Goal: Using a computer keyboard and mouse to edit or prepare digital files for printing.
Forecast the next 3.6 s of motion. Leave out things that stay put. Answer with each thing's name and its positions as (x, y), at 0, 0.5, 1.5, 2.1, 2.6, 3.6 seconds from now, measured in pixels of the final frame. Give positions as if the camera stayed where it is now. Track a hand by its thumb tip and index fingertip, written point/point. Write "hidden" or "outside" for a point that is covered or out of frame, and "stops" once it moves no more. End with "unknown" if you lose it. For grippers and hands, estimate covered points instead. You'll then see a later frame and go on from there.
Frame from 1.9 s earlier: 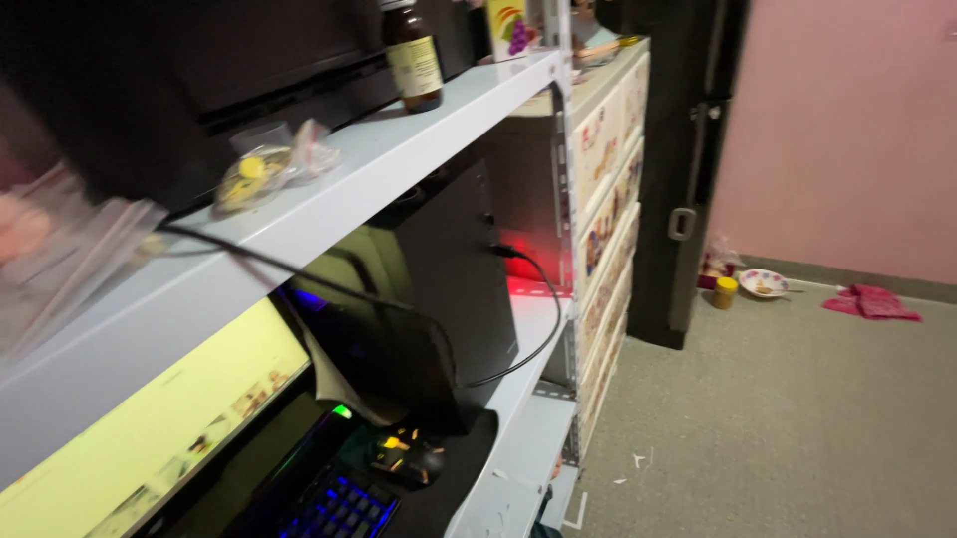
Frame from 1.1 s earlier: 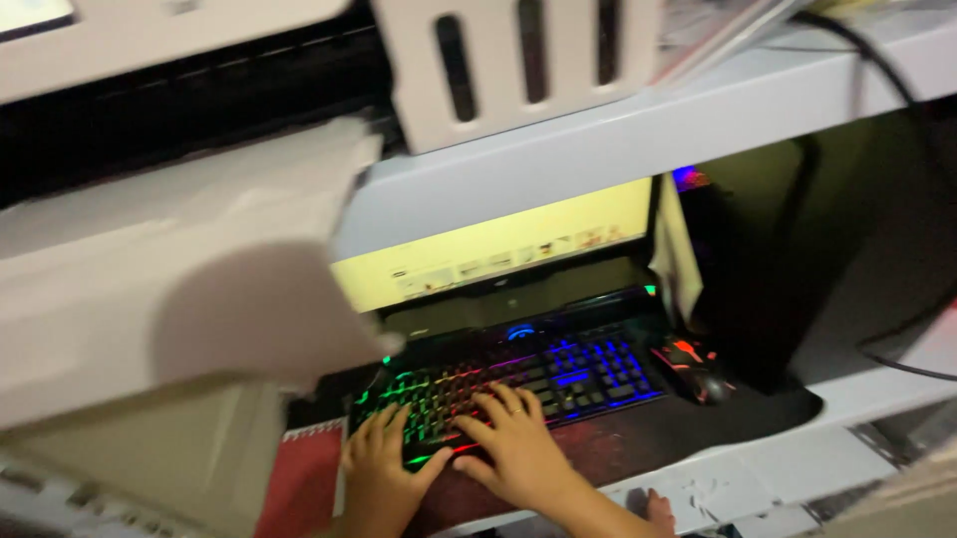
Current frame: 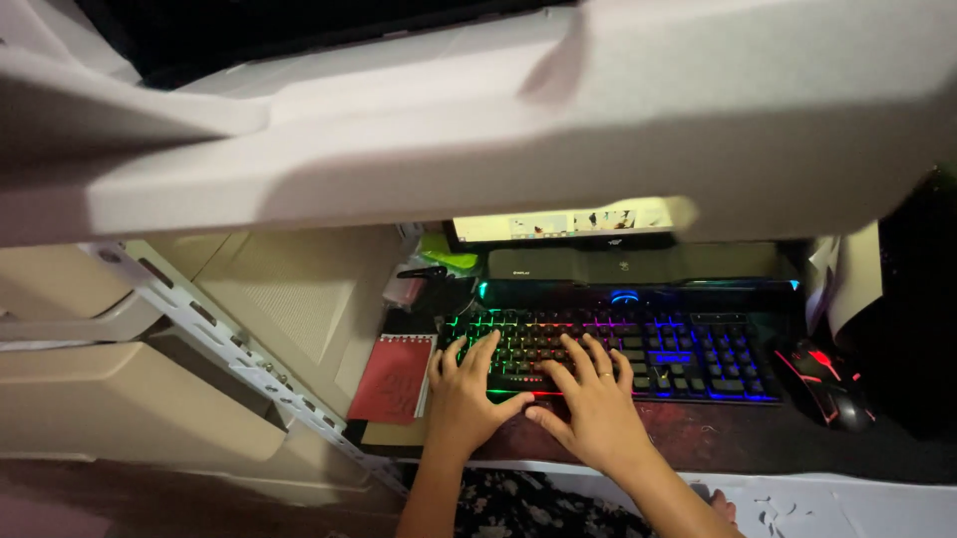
black gaming mouse with LED lights: (821, 383) (821, 383) (821, 383) (821, 383) (821, 383) (800, 374)
left hand: (528, 398)/(492, 332) (516, 401)/(468, 332) (509, 398)/(476, 371) (514, 396)/(471, 359) (512, 397)/(465, 351) unknown
right hand: (528, 413)/(547, 363) (520, 416)/(533, 369) (534, 400)/(553, 365) (574, 381)/(596, 348) (629, 381)/(656, 339) (779, 391)/(798, 353)

